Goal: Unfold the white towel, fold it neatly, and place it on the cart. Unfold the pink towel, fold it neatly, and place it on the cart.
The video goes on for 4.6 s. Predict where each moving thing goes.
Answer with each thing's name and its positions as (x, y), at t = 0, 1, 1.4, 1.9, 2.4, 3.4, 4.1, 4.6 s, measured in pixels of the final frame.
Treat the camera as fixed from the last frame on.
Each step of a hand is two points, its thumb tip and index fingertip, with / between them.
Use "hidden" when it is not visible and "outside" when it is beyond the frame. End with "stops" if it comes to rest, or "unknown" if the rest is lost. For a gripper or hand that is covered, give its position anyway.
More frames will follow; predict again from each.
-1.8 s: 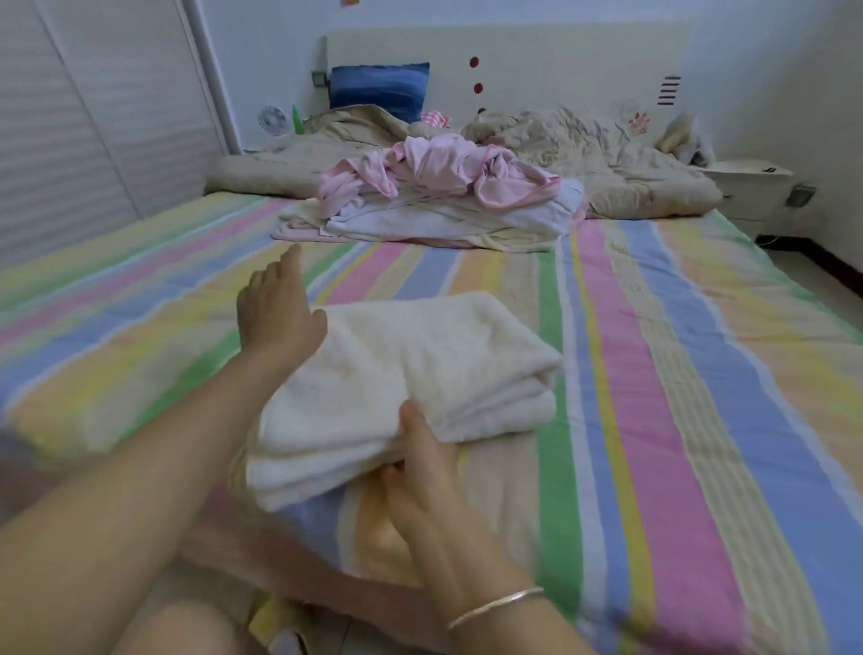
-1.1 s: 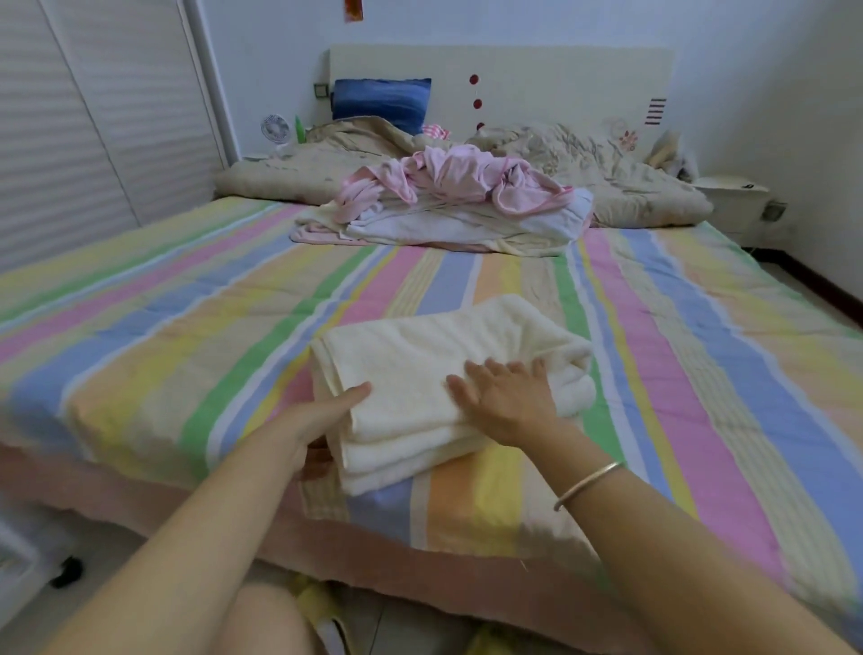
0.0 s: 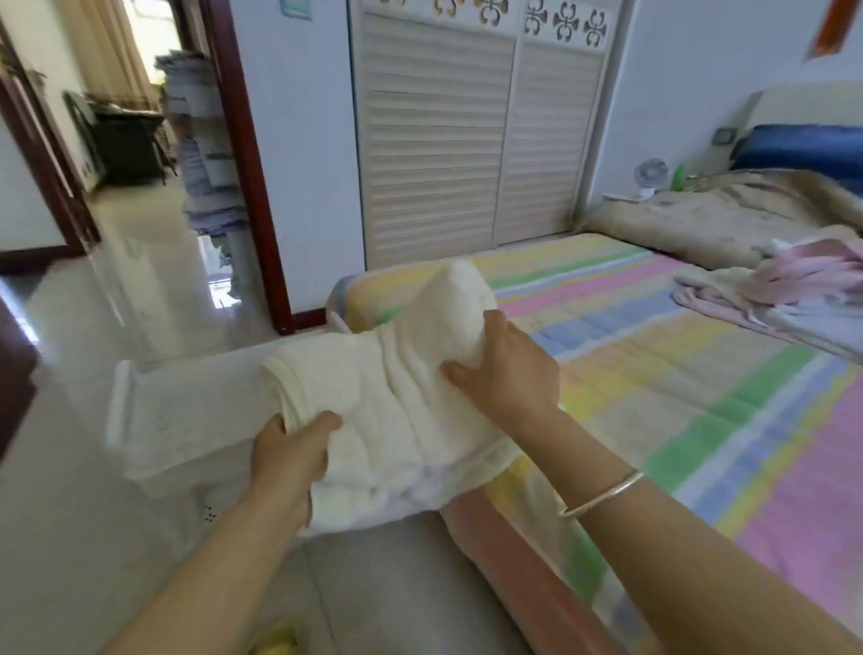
white folded towel: (398, 408) (240, 386) (246, 383) (223, 385) hidden hidden hidden hidden
pink towel with armholes: (809, 274) (809, 274) (809, 274) (809, 274) (809, 274) outside outside outside
left hand: (346, 417)/(330, 412) (180, 402)/(170, 350) (258, 401)/(226, 381) (382, 364)/(378, 354) (855, 465)/outside outside outside outside
right hand: (444, 359)/(486, 324) (312, 367)/(320, 324) (267, 389)/(288, 363) (426, 416)/(433, 376) outside outside outside outside

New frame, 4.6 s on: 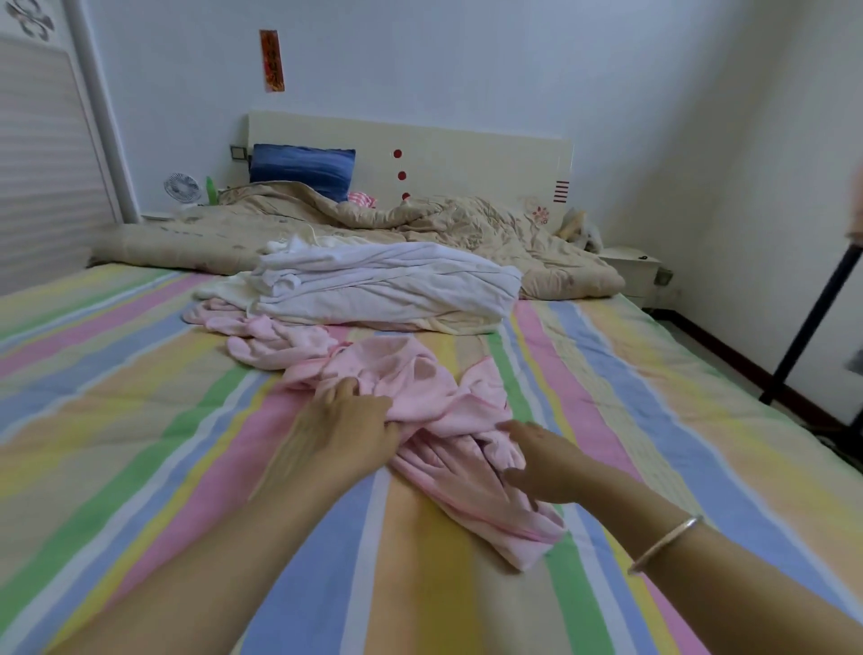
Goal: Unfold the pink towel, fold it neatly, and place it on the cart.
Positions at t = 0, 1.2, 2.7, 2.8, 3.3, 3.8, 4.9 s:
pink towel with armholes: (411, 405) (505, 494) (649, 449) (667, 477) (674, 483) (697, 501) (787, 644)
left hand: (398, 415)/(389, 422) (424, 475)/(448, 447) (557, 500)/(556, 499) (562, 566)/(564, 520) (560, 593)/(579, 556) (487, 522)/(523, 509) outside
right hand: (504, 471)/(495, 427) (593, 488)/(637, 461) (798, 483)/(822, 518) (813, 530)/(831, 570) outside/(854, 608) outside outside

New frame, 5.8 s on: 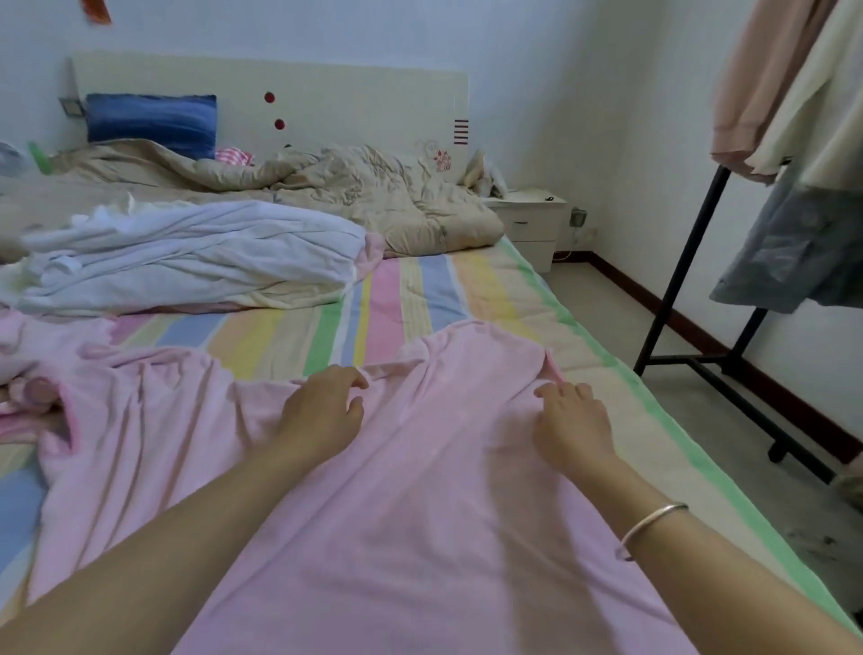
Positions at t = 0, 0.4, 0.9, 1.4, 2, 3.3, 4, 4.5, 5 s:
pink towel with armholes: (357, 479) (389, 430) (375, 452) (354, 456) (390, 385) (405, 391) (384, 433) (395, 499) (355, 516)
left hand: (355, 395)/(364, 383) (388, 375)/(385, 375) (381, 385)/(361, 382) (350, 377)/(338, 383) (376, 325)/(372, 302) (393, 325)/(381, 314) (517, 472)/(499, 427) outside outside
right hand: (548, 414)/(541, 387) (506, 343)/(525, 327) (462, 363)/(486, 390) (488, 341)/(490, 349) (469, 310)/(486, 285) (511, 311)/(513, 290) (552, 469)/(542, 428) (678, 547)/(698, 565) (741, 587)/(737, 549)

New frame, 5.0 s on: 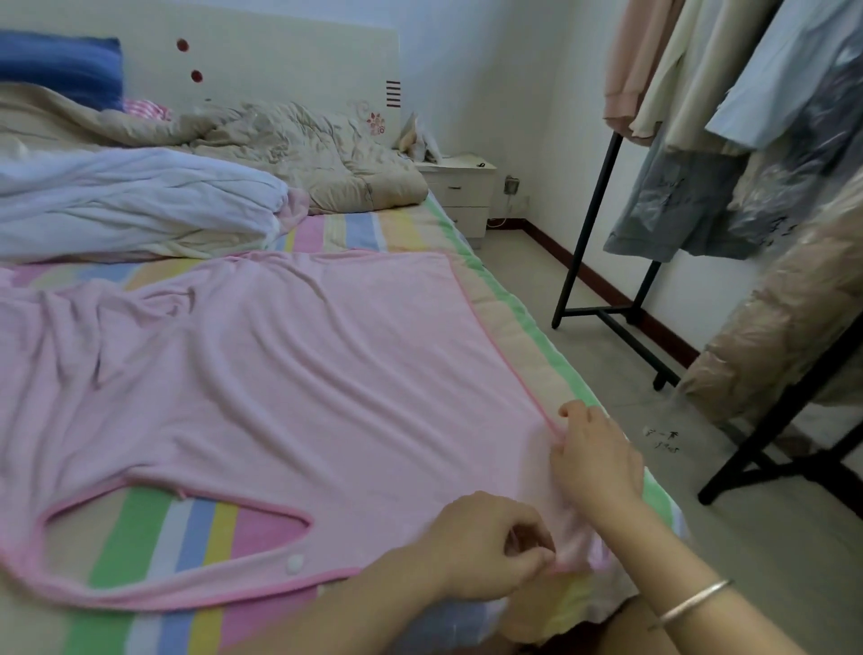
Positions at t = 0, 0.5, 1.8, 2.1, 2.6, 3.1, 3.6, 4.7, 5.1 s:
pink towel with armholes: (256, 398) (237, 358) outside outside outside outside outside outside outside
left hand: (545, 543)/(551, 543) (38, 412)/(59, 410) outside outside outside outside outside outside outside
right hand: (560, 434)/(564, 411) (194, 432)/(233, 392) outside outside outside outside outside outside outside

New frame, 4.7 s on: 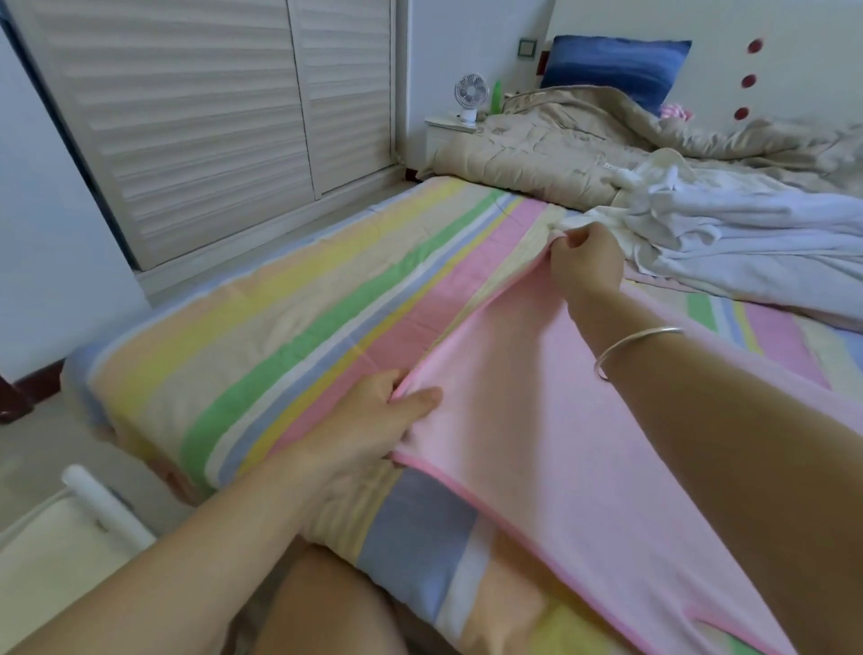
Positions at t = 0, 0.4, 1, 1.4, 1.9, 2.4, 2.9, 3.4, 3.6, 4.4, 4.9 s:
pink towel with armholes: (647, 479) (662, 458) (860, 552) (858, 519) (676, 391) (630, 313) (655, 340) (689, 428) (757, 460) outside outside
left hand: (437, 389)/(439, 394) (395, 462)/(377, 468) (456, 435)/(468, 397) (608, 334)/(618, 331) (594, 298)/(581, 302) (493, 245)/(487, 240) (477, 282)/(483, 281) (412, 359)/(397, 373) (408, 372)/(385, 368) (411, 467)/(428, 425) outside
right hand: (564, 233)/(568, 237) (470, 359)/(474, 332) (613, 550)/(580, 463) (732, 387)/(725, 377) (662, 282)/(657, 285) (525, 258)/(529, 232) (514, 307)/(513, 292) (419, 446)/(421, 427) (435, 496)/(442, 431) (614, 637)/(578, 601) outside

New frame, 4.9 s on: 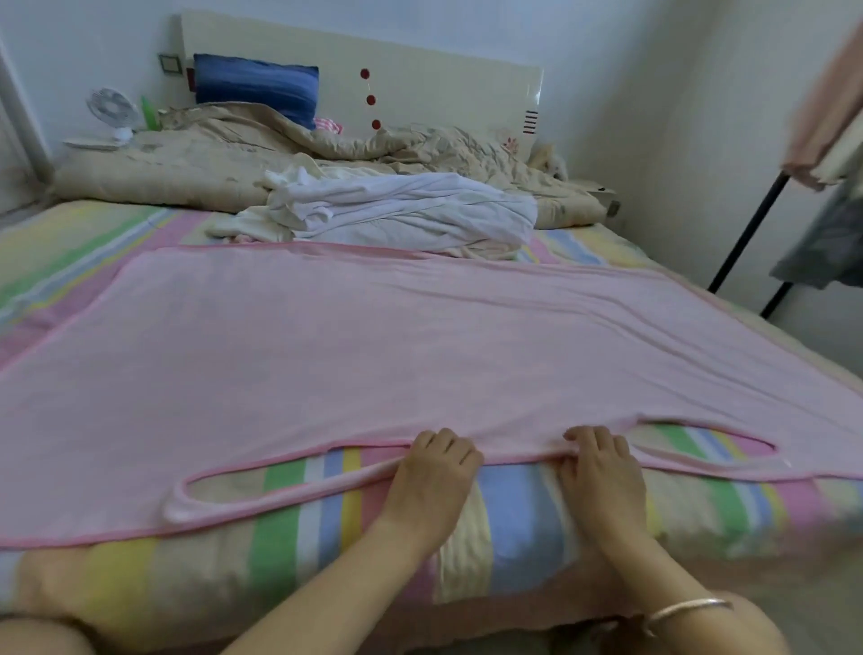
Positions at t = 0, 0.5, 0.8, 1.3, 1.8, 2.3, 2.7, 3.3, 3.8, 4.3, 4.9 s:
pink towel with armholes: (425, 358) (491, 366) (477, 368) (444, 377) (393, 379) (363, 376) (488, 359) (583, 376) (634, 377) (640, 382) (685, 384)
left hand: (457, 488)/(473, 475) (470, 537)/(485, 514) (458, 533)/(476, 479) (249, 508)/(270, 446) (20, 545)/outside outside (394, 364)/(410, 341) (762, 432)/(790, 446) (735, 352)/(740, 358) (699, 363)/(702, 359) (718, 353)/(718, 352)
right hand: (577, 477)/(575, 449) (619, 509)/(610, 508) (572, 506)/(558, 470) (444, 519)/(422, 496) (230, 521)/(225, 473) (214, 465)/(217, 444) (430, 331)/(396, 354) (723, 385)/(718, 399) (819, 395)/(833, 418) (845, 426)/(844, 440) outside

